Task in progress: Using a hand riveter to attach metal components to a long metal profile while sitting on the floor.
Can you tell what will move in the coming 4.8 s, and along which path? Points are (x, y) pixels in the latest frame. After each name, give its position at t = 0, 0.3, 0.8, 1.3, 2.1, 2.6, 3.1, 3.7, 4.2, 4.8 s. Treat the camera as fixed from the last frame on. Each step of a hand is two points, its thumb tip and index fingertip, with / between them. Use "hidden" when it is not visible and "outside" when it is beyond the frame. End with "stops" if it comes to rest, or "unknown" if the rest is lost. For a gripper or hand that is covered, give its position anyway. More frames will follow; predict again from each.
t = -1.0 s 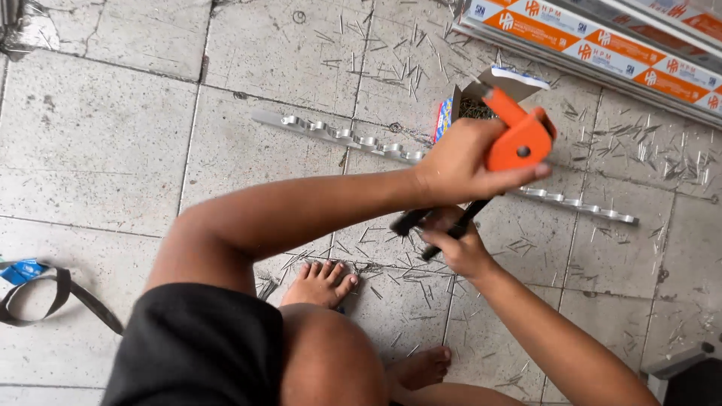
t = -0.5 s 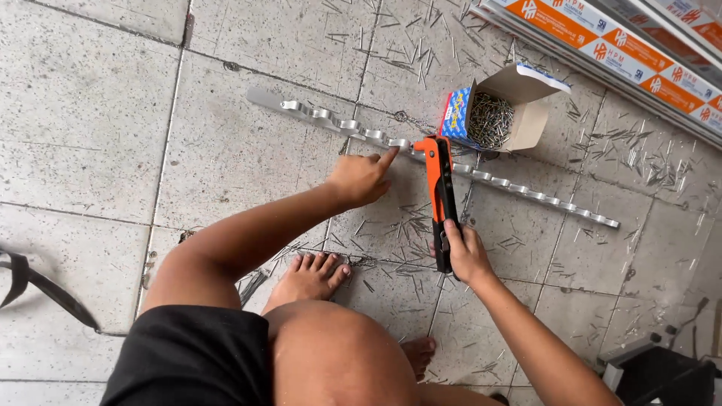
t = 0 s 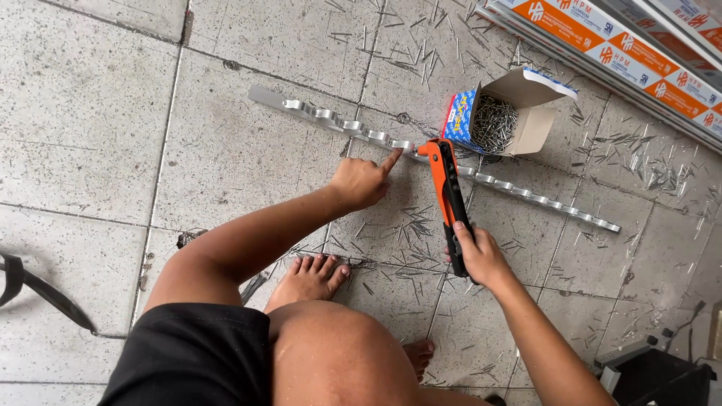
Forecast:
orange and black hand riveter: (449, 201) (450, 201) (454, 198) (450, 190) (437, 196) (445, 203) (454, 199) (457, 204) (462, 211) (470, 213)
long metal profile with wavy strip: (432, 158) (432, 158) (432, 158) (432, 158) (421, 154) (428, 161) (445, 159) (449, 161) (456, 163) (461, 165)
left hand: (385, 184)/(395, 153) (386, 188)/(397, 154) (388, 188)/(397, 155) (443, 177)/(426, 175) (432, 148)/(438, 178) (432, 150)/(446, 179) (440, 154)/(456, 182) (445, 151)/(460, 184) (455, 157)/(464, 189) (455, 163)/(459, 191)
right hand: (454, 223)/(447, 251) (454, 221)/(449, 248) (454, 211)/(450, 246) (431, 229)/(448, 237) (443, 254)/(453, 258) (436, 245)/(448, 251) (434, 251)/(456, 251) (442, 251)/(454, 260) (453, 260)/(472, 251) (478, 271)/(495, 282)

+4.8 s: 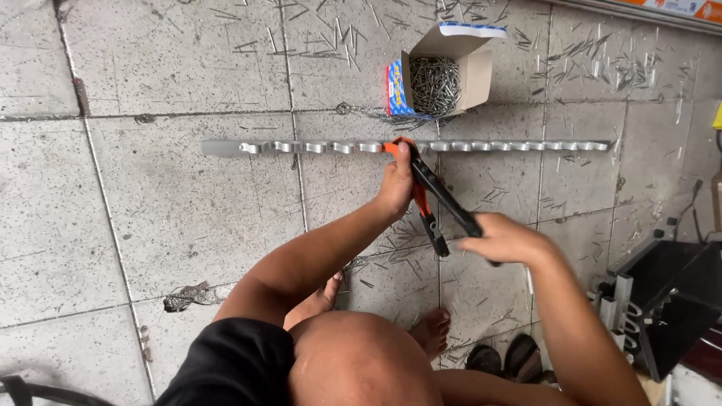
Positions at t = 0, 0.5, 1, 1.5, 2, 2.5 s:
orange and black hand riveter: (429, 192) (422, 189) (394, 215) (350, 236) (369, 249) (360, 252)
long metal profile with wavy strip: (406, 147) (411, 157) (440, 149) stops
small silver blind rivet: hidden hidden hidden hidden (436, 71) (446, 227)
left hand: (401, 146)/(416, 170) (405, 141)/(421, 164) (406, 218)/(412, 200) (365, 242)/(367, 223) (389, 253)/(383, 228) (379, 239)/(386, 238)
right hand: (450, 248)/(471, 253) (422, 229)/(436, 238) (438, 226)/(435, 214) (415, 104)/(410, 90) (427, 81)/(427, 74) (460, 215)/(460, 208)

